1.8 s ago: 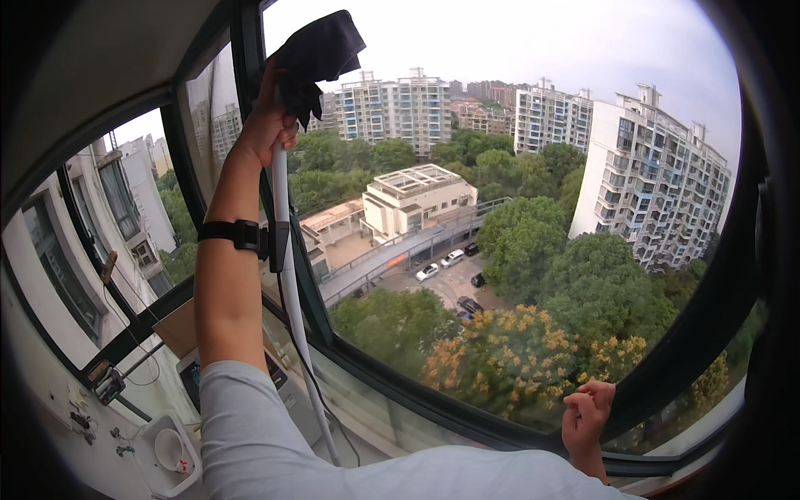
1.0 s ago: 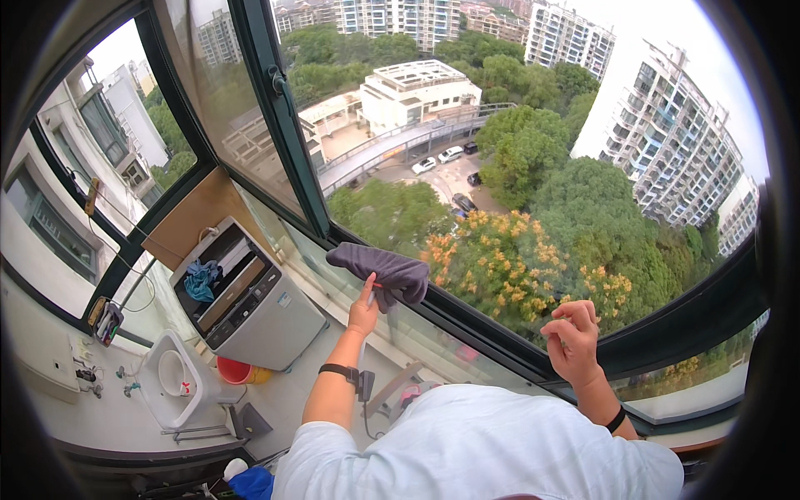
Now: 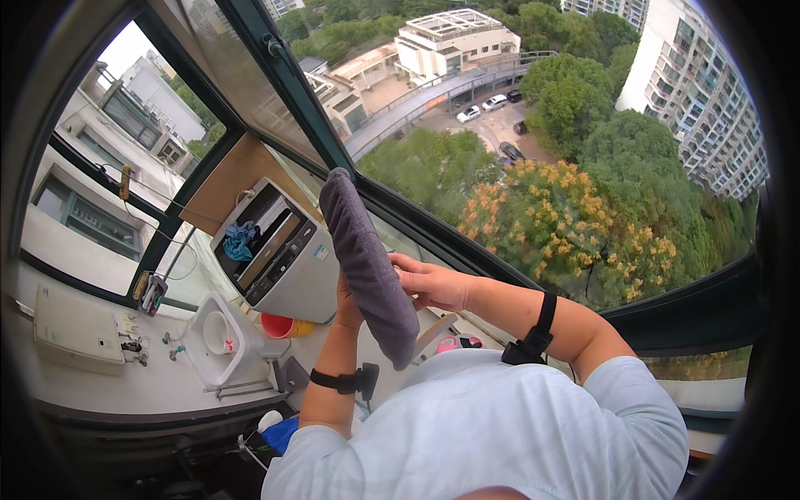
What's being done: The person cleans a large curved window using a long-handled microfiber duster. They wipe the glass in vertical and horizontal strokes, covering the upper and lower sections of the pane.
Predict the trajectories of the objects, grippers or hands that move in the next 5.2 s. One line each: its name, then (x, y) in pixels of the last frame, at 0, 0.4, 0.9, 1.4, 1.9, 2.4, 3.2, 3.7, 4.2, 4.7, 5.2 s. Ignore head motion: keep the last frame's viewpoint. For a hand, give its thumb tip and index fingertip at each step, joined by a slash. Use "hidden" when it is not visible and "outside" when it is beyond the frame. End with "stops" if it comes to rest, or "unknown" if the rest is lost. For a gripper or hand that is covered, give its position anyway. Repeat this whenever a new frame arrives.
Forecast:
long-handled duster with purple-gray microfiber head: (370, 275) (371, 251) (507, 264) (548, 298) (541, 290) (553, 269) (566, 289) (561, 302) (558, 285) (555, 291) (557, 292)
dark-framed sliding window pane with latch: (525, 100) (525, 100) (525, 100) (536, 56) (544, 63) (564, 63) (666, 109) (702, 140) stops
dark-framed sliding glass pane: hidden hidden hidden hidden hidden hidden (520, 73) (537, 74) (501, 53) (488, 60) (523, 57)
left hand: (369, 277)/(365, 254) (369, 259)/(322, 234) (343, 162)/(338, 138) (314, 71)/(298, 67) (343, 81)/(333, 72) (366, 84)/(357, 71) (524, 144)/(510, 112) (365, 134)/(356, 134) (326, 115)/(320, 117) (315, 113)/(309, 113) (476, 203)/(480, 192)
right hand: (391, 271)/(377, 260) (413, 292)/(398, 265) (448, 295)/(456, 298) (484, 318)/(489, 319) (488, 323)/(493, 322) (483, 304)/(485, 304) (497, 327)/(502, 329) (493, 335)/(498, 335) (486, 321)/(491, 323) stops

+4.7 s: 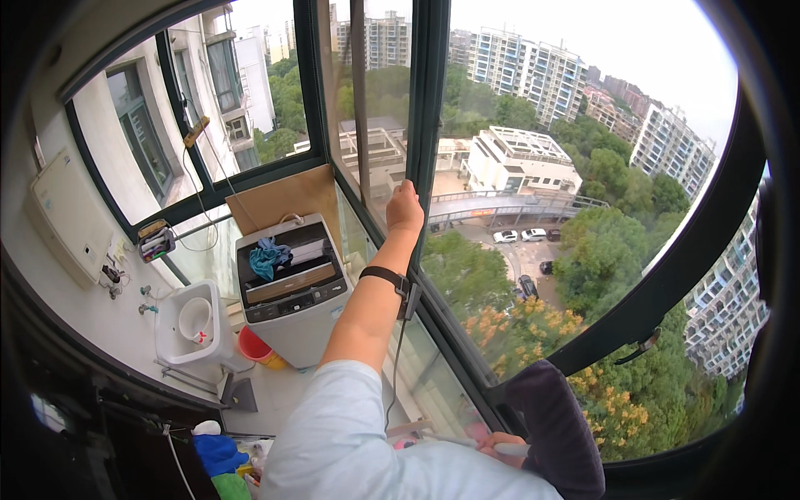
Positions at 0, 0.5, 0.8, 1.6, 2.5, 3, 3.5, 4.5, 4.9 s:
long-handled duster with purple-gray microfiber head: (548, 435) (548, 437) (549, 422) (549, 439) (482, 377) (445, 306) (488, 342) hidden (562, 250)
dark-framed sliding window pane with latch: (715, 344) (715, 344) (715, 344) (715, 344) (715, 344) (693, 439) hidden hidden hidden
dark-framed sliding glass pane: (581, 225) (624, 253) stops
left hand: (416, 195)/(411, 192) (529, 349)/(537, 342) (540, 346)/(553, 330) (561, 373)/(578, 364) (477, 400)/(481, 385) (438, 347)/(438, 342) (474, 381)/(471, 371) (695, 68)/(670, 57) (541, 287)/(531, 271)
right hand: (475, 443)/(478, 446) (477, 446)/(479, 448) (473, 436)/(475, 439) (470, 446)/(474, 447) (471, 418)/(472, 408) (512, 440)/(517, 437) (522, 461)/(528, 460) (534, 463)/(539, 461) (530, 460)/(532, 454)

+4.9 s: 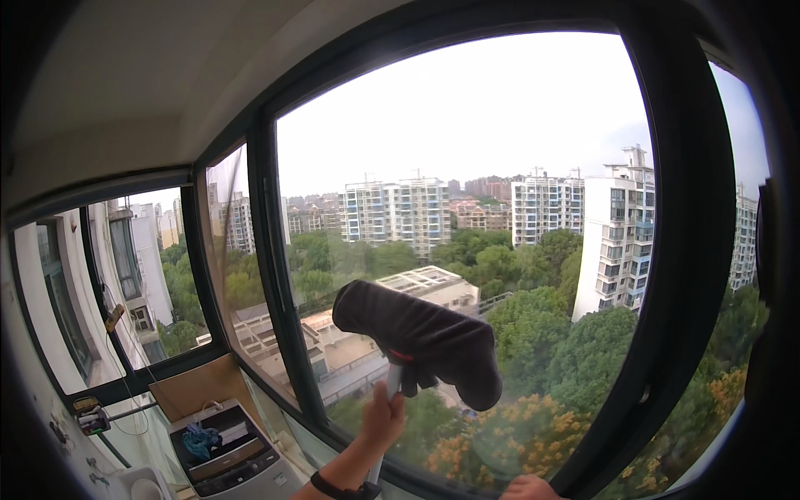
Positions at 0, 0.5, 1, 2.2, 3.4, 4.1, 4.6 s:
long-handled duster with purple-gray microfiber head: (405, 356) (314, 127) (364, 435) (382, 460) (508, 408) (507, 433) (449, 499)
left hand: (401, 387)/(389, 380) (321, 161)/(323, 182) (359, 449)/(355, 447) (376, 479)/(368, 477) (478, 431)/(463, 424) (472, 457)/(452, 452) outside

